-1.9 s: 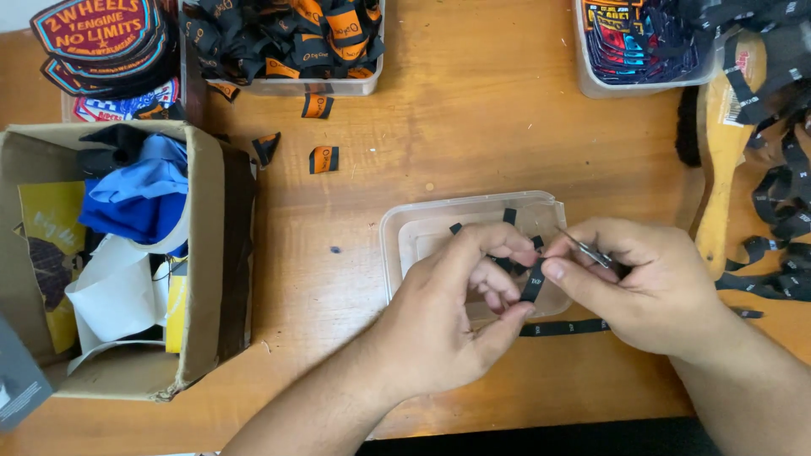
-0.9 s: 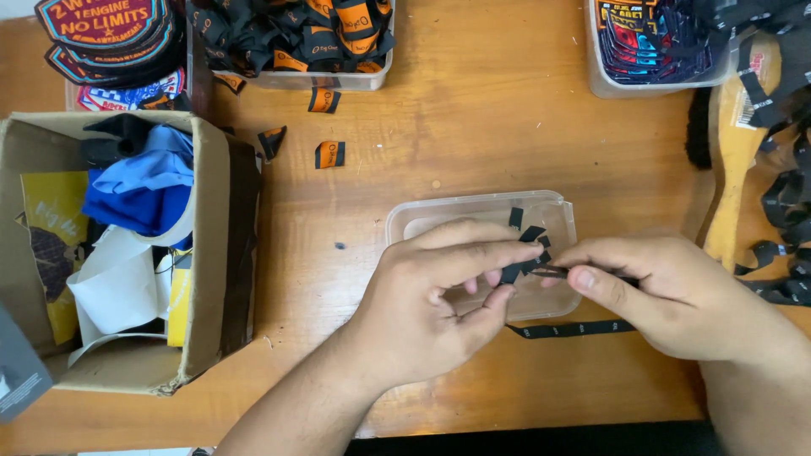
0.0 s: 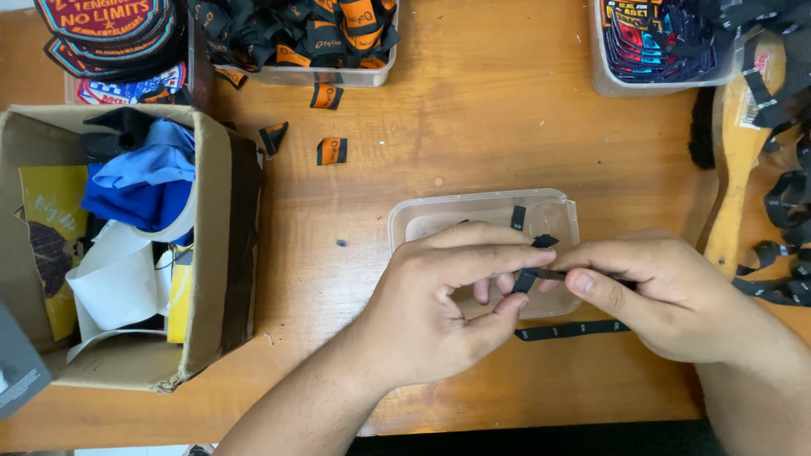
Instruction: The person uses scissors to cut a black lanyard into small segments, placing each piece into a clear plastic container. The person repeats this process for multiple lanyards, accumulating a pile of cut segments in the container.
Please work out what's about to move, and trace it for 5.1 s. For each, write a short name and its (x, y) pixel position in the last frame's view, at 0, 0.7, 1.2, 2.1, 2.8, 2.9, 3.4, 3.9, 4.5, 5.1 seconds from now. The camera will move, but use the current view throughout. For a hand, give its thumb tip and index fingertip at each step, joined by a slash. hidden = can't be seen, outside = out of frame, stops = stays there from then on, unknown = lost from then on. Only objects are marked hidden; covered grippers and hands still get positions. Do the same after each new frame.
small black thread scissors: (573, 275) (571, 272) (573, 273) (600, 255) (597, 274) (603, 267) (618, 237) (592, 267) (566, 276) (564, 276)
black printed lanyard strip: (532, 333) (531, 334) (533, 337) (532, 341) (530, 344) (534, 342) (536, 337) (521, 345) stops
left hand: (526, 294)/(550, 257) (524, 291)/(550, 254) (525, 290)/(551, 254) (503, 287)/(538, 237) (535, 305)/(532, 216) (541, 308)/(540, 220) (527, 294)/(557, 272) (512, 279)/(540, 244) (525, 291)/(548, 252) (524, 290)/(549, 252)
right hand: (574, 283)/(539, 273) (569, 280)/(535, 276) (568, 280)/(536, 278) (604, 262)/(576, 264) (550, 289)/(545, 278) (555, 279)/(552, 269) (591, 246)/(580, 208) (586, 279)/(555, 260) (576, 286)/(533, 269) (572, 282)/(532, 268)

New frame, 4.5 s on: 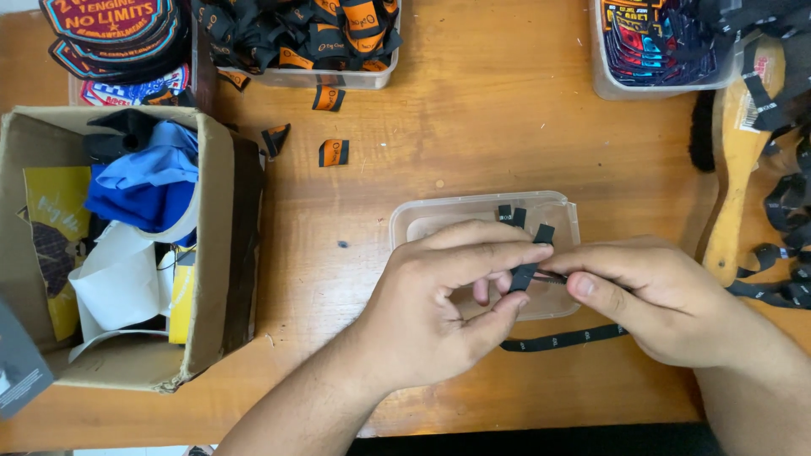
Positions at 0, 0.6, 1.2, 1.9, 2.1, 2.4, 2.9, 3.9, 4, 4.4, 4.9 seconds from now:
small black thread scissors: (565, 277) (563, 277) (563, 274) (591, 265) (589, 262) (587, 251) (588, 261) (613, 225) (604, 239) (566, 279) (562, 278)
left hand: (525, 291)/(548, 253) (524, 291)/(548, 253) (525, 289)/(549, 251) (515, 288)/(543, 250) (507, 285)/(537, 241) (508, 282)/(536, 239) (530, 285)/(543, 214) (526, 283)/(552, 261) (513, 271)/(543, 254) (523, 282)/(545, 256) (529, 286)/(549, 261)
right hand: (575, 287)/(533, 270) (571, 283)/(532, 269) (570, 284)/(531, 267) (599, 270)/(558, 265) (600, 267)/(558, 257) (600, 257)/(562, 244) (548, 285)/(540, 251) (617, 240)/(575, 231) (625, 243)/(569, 245) (573, 290)/(537, 279) (572, 286)/(532, 283)

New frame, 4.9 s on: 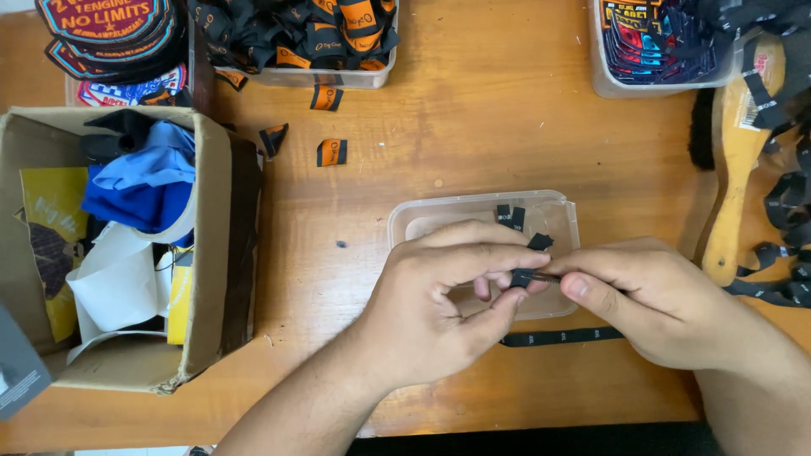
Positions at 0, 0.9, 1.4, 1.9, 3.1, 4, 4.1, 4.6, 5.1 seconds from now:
small black thread scissors: (560, 277) (556, 276) (555, 276) (555, 276) (589, 263) (601, 257) (611, 247) (602, 241) (560, 274)
black printed lanyard strip: (509, 339) (509, 339) (510, 338) (510, 338) (512, 356) (518, 344) (514, 348) (494, 334) (494, 343)
left hand: (527, 286)/(546, 261) (526, 286)/(547, 261) (523, 285)/(549, 263) (522, 286)/(547, 261) (505, 276)/(534, 242) (531, 299)/(535, 254) (528, 294)/(545, 259) (508, 270)/(531, 246) (514, 281)/(540, 251)
right hand: (569, 286)/(530, 282) (565, 286)/(531, 282) (565, 286)/(529, 282) (562, 286)/(527, 283) (599, 268)/(560, 270) (556, 269)/(554, 259) (565, 257)/(564, 254) (612, 241)/(566, 250) (573, 276)/(527, 278)

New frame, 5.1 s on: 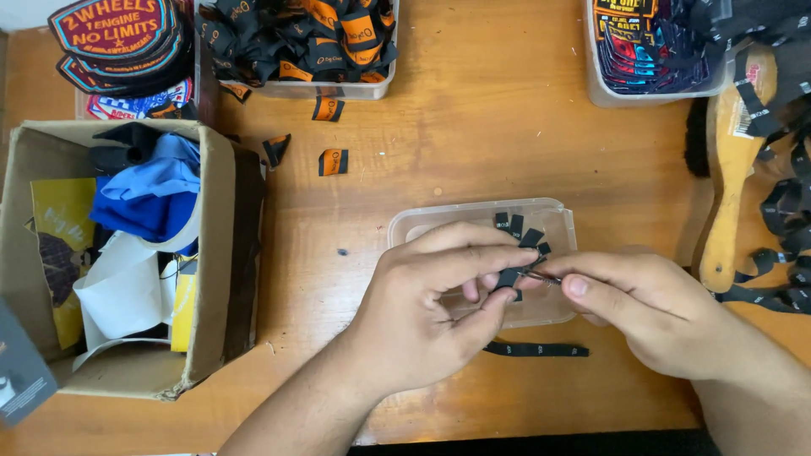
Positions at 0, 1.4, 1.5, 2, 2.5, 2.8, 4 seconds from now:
small black thread scissors: (558, 280) (552, 281) (551, 281) (581, 275) (601, 271) (589, 287) (561, 281)
black printed lanyard strip: (492, 347) (492, 351) (493, 351) (488, 354) (491, 357) (511, 355) (469, 358)
left hand: (510, 286)/(535, 257) (516, 291)/(536, 255) (516, 291)/(536, 255) (508, 289)/(533, 257) (513, 289)/(538, 255) (531, 312)/(523, 281) (511, 302)/(522, 253)
right hand: (570, 281)/(525, 284) (560, 287)/(523, 285) (560, 288)/(523, 284) (594, 280)/(553, 281) (558, 301)/(547, 270) (541, 306)/(535, 298) (574, 285)/(553, 301)

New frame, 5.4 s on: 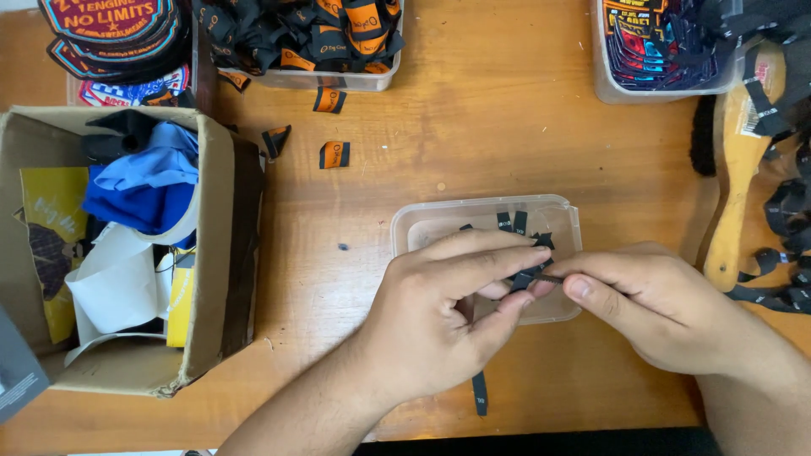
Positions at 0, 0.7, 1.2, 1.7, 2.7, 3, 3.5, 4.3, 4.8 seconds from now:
small black thread scissors: (560, 280) (558, 278) (556, 276) (557, 276) (578, 276) (582, 274) (581, 266) (596, 269) (615, 258)
black printed lanyard strip: (479, 383) (478, 383) (478, 383) (479, 382) (479, 378) (476, 371) (472, 375) (539, 283) (542, 291)
left hand: (526, 291)/(544, 254) (527, 289)/(542, 252) (528, 289)/(543, 249) (528, 291)/(543, 250) (524, 284)/(544, 250) (518, 279)/(538, 247) (511, 275)/(533, 239) (545, 301)/(556, 230) (541, 302)/(565, 286)
right hand: (572, 288)/(534, 287) (571, 286)/(534, 285) (569, 284)/(535, 286) (569, 283)/(534, 285) (589, 283)/(551, 287) (596, 277)/(559, 285) (598, 270)/(552, 271) (555, 282)/(556, 273) (570, 267)/(569, 269)

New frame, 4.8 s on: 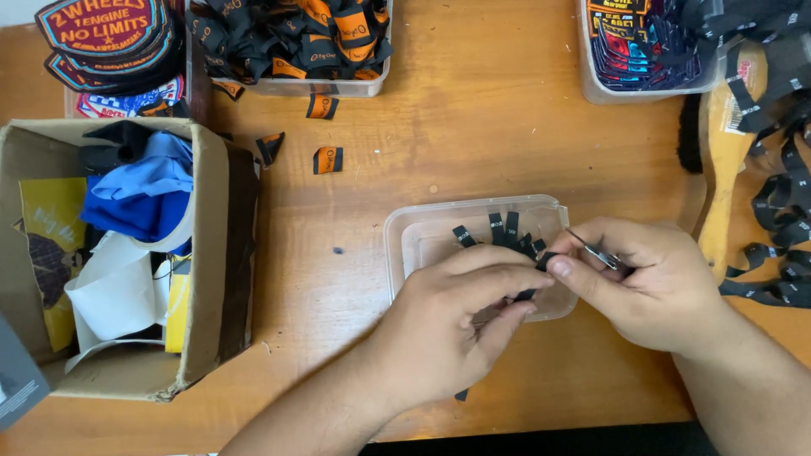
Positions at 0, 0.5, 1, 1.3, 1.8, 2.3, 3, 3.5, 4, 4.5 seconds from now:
small black thread scissors: (602, 255) (583, 265) (559, 277) (555, 278) (554, 279) (554, 277) (556, 277) (577, 266) (588, 268) (600, 248)
black printed lanyard strip: (530, 289) (501, 267) (510, 279) (510, 282) (512, 282) (510, 281) (512, 282) (503, 272) (526, 281) (531, 283)
left hand: (527, 299)/(549, 282) (507, 276)/(519, 248) (510, 289)/(531, 260) (508, 291)/(531, 258) (511, 292)/(531, 260) (510, 290)/(530, 258) (512, 291)/(533, 256) (504, 281)/(524, 243) (520, 301)/(515, 210) (522, 298)/(541, 270)
right hand: (558, 264)/(557, 266) (582, 275)/(556, 266) (566, 286)/(530, 277) (562, 287)/(529, 283) (560, 287)/(527, 283) (560, 286)/(527, 279) (558, 286)/(529, 284) (586, 272)/(550, 269) (541, 287)/(532, 273) (556, 257)/(556, 261)

